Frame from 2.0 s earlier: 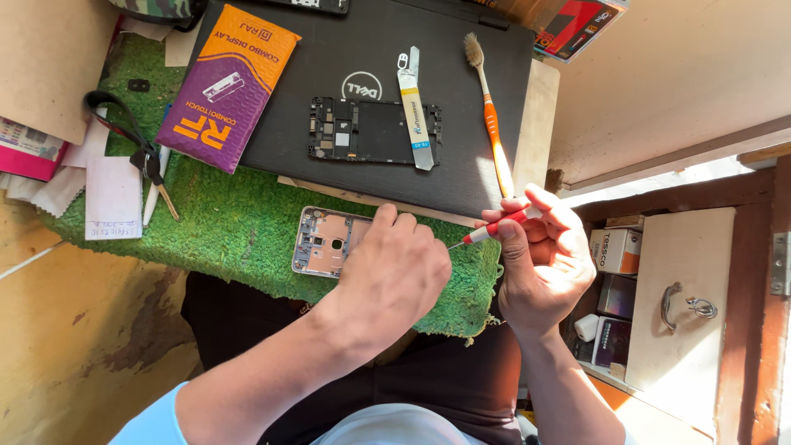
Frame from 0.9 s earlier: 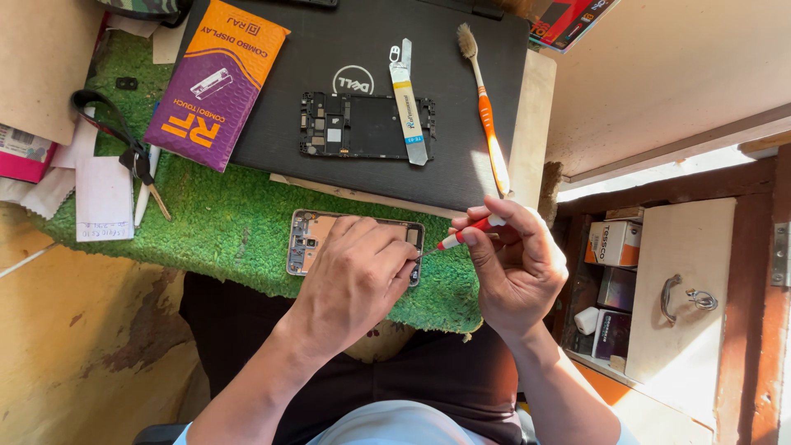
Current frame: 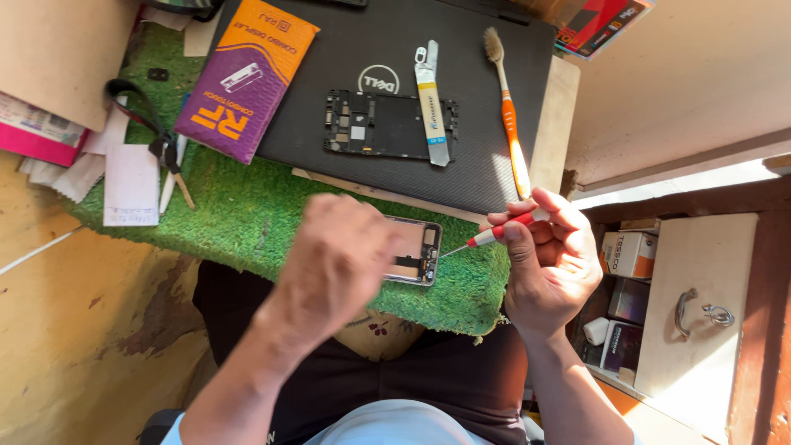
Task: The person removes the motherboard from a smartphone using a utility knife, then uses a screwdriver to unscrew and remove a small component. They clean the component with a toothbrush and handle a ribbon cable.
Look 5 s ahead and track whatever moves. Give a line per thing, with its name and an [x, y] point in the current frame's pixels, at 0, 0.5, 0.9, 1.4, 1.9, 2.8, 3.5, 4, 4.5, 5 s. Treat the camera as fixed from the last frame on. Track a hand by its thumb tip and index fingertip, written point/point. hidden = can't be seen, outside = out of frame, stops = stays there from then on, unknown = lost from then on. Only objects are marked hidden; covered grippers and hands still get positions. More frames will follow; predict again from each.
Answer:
red and white screwdriver: [499, 231] [497, 230] [492, 236] [493, 239] [479, 271] [481, 292] [460, 312] [426, 322] [422, 322] [445, 340]
opened phone body with copper interior: [376, 246] [376, 246] [376, 246] [376, 244] [370, 254] [375, 261] [375, 263] [378, 266] [382, 263] [384, 263]
left hand: [397, 232]/[391, 234] [265, 198]/[268, 188] [395, 271]/[381, 219] [396, 295]/[397, 208] [403, 291]/[390, 212] [406, 295]/[415, 227] [408, 295]/[413, 226] [411, 296]/[408, 223] [386, 278]/[394, 234] [410, 299]/[403, 234]
right hand: [512, 227]/[537, 193] [505, 225]/[531, 193] [494, 240]/[520, 209] [495, 243]/[522, 211] [467, 280]/[499, 234] [466, 289]/[491, 278] [444, 304]/[468, 304] [414, 318]/[417, 317] [408, 326]/[392, 311] [437, 308]/[424, 298]

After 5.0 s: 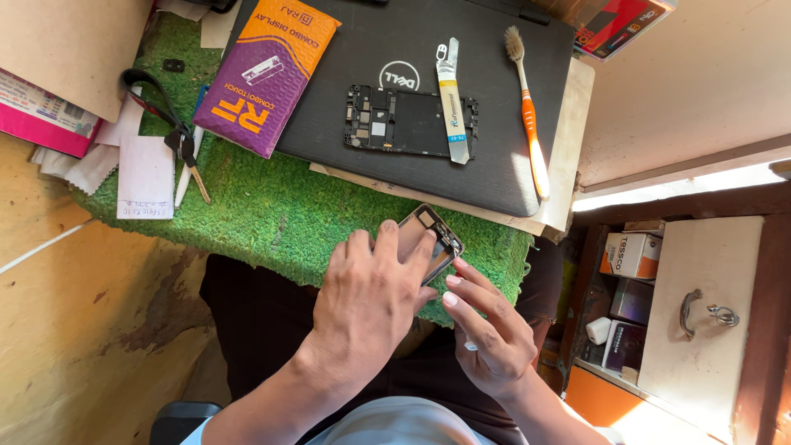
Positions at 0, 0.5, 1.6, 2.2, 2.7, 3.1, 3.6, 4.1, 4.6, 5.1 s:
red and white screwdriver: [467, 336] [489, 304] [453, 290] [471, 279] [473, 278] [471, 270] [458, 293] [487, 336] [461, 352] [486, 363]
small circuit board with black ribbon cable: [450, 242] [450, 242] [446, 243] [442, 240] [443, 239] [449, 243] [441, 242] [454, 262] [424, 281] [437, 332]
left hand: [429, 296]/[424, 231] [430, 298]/[430, 231] [426, 293]/[418, 231] [428, 297]/[413, 231] [427, 294]/[425, 229] [424, 290]/[429, 239] [425, 288]/[415, 212] [414, 302]/[417, 220] [398, 306]/[403, 269] [380, 291]/[372, 268]
right hand: [457, 304]/[448, 294] [473, 284]/[474, 268] [445, 256]/[456, 262] [447, 250]/[457, 246] [450, 249]/[460, 239] [449, 260]/[459, 236] [442, 263]/[448, 251] [453, 285]/[458, 273] [429, 308]/[436, 291] [452, 336]/[466, 325]

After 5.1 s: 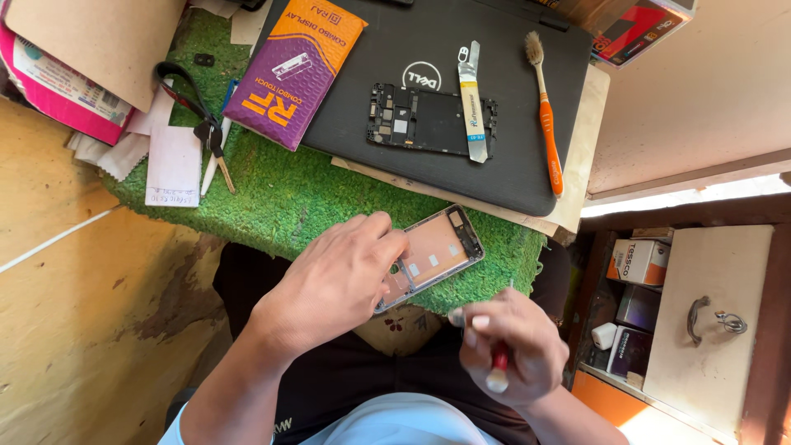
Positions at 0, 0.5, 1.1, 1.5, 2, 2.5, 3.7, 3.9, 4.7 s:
red and white screwdriver: [501, 355] [507, 316] [524, 308] [552, 258] [411, 249] [440, 228] stops
small circuit board with black ribbon cable: [460, 318] [477, 290] [484, 309] [370, 236] [377, 217] [429, 229] [455, 223] [455, 222] [468, 244]
knife blade in yellow and white sleeve: [472, 114] [472, 114] [472, 114] [472, 114] [472, 114] [472, 114] [451, 114] [450, 116] [458, 101]
small metal SIM ejector pin: [463, 54] [463, 54] [463, 54] [463, 54] [463, 54] [461, 57] [446, 64] [441, 66] hidden
left hand: [398, 283]/[391, 261] [474, 295]/[493, 258] [472, 305]/[487, 298] [352, 262]/[343, 232] [362, 229]/[359, 206] [417, 237]/[420, 219] [442, 230]/[446, 213] [440, 229]/[444, 215] [449, 251]/[451, 233]
right hand: [468, 328]/[483, 316] [494, 281]/[477, 274] [493, 297]/[473, 297] [508, 278]/[497, 233] [420, 247]/[402, 215] [463, 56]/[478, 40] [447, 62]/[464, 63] [447, 65]/[467, 57] [552, 203]/[565, 182]

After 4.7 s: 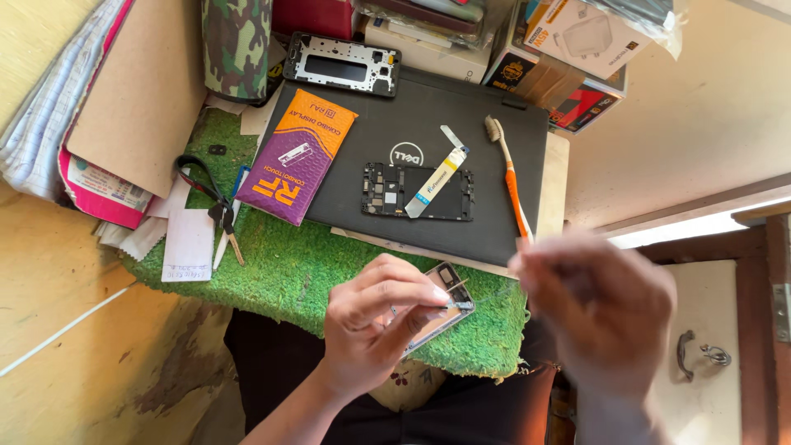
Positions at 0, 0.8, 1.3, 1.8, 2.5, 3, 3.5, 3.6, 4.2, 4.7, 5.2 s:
small circuit board with black ribbon cable: [457, 307] [471, 338] [472, 340] [470, 339] [472, 336] [472, 338] [472, 334] stops
left hand: [442, 314]/[442, 298] [464, 334]/[459, 324] [465, 337]/[460, 327] [465, 332]/[462, 325] [465, 332]/[464, 324] [464, 335]/[460, 325] [464, 333]/[457, 324] [463, 332]/[456, 323] [455, 324]/[453, 317] [458, 331]/[459, 327] [461, 332]/[459, 326]
right hand: [525, 267]/[534, 248] [480, 357]/[498, 349] [481, 359]/[499, 348] [473, 359]/[490, 349] [478, 350]/[489, 342] [481, 357]/[490, 348] [484, 348]/[495, 337] [482, 348]/[492, 335] [481, 352]/[490, 346] [482, 349]/[493, 338] [475, 352]/[487, 347]

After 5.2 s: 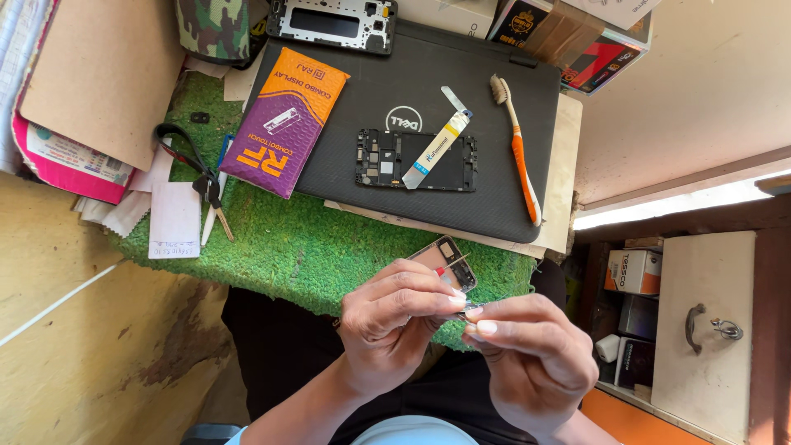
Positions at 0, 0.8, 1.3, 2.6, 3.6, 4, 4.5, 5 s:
left hand: [460, 309]/[457, 303] [460, 309]/[456, 303] [458, 303]/[456, 302] [467, 312]/[460, 309] [463, 311]/[459, 304] [463, 310]/[459, 306] [463, 309]/[463, 302] [465, 303]/[464, 288]
right hand: [475, 329]/[487, 324] [472, 332]/[485, 322] [480, 328]/[490, 325] [474, 338]/[490, 333] [480, 333]/[500, 328] [478, 329]/[493, 322] [477, 323]/[492, 319] [490, 300]/[505, 293]

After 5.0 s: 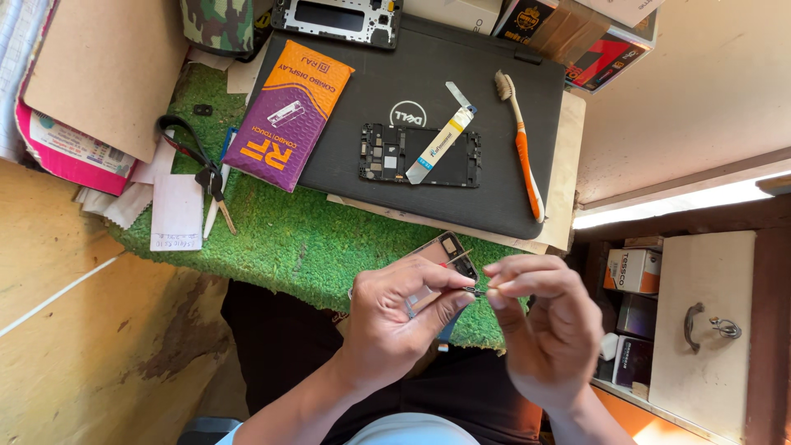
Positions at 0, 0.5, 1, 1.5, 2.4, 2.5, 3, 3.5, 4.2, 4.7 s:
small circuit board with black ribbon cable: [477, 292] [477, 289] [472, 300] [483, 309] [482, 315] [483, 316] [481, 316] [481, 316] [479, 319] [480, 310]
small metal SIM ejector pin: hidden hidden hidden [494, 306] [493, 315] [493, 316] [492, 322] hidden hidden [497, 323]
left hand: [468, 298]/[468, 283] [457, 289]/[465, 280] [437, 274]/[431, 280] [454, 290]/[444, 299] [472, 314]/[468, 303] [470, 311]/[467, 303] [468, 316]/[469, 308] [469, 317]/[470, 309] [471, 313]/[471, 308] [466, 307]/[465, 302]
right hand: [493, 295]/[508, 288] [493, 291]/[508, 288] [486, 298]/[500, 299] [498, 311]/[516, 308] [487, 325]/[514, 327] [484, 331]/[509, 331] [488, 336]/[515, 332] [482, 333]/[504, 332] [484, 334]/[500, 333] [497, 335]/[524, 334]

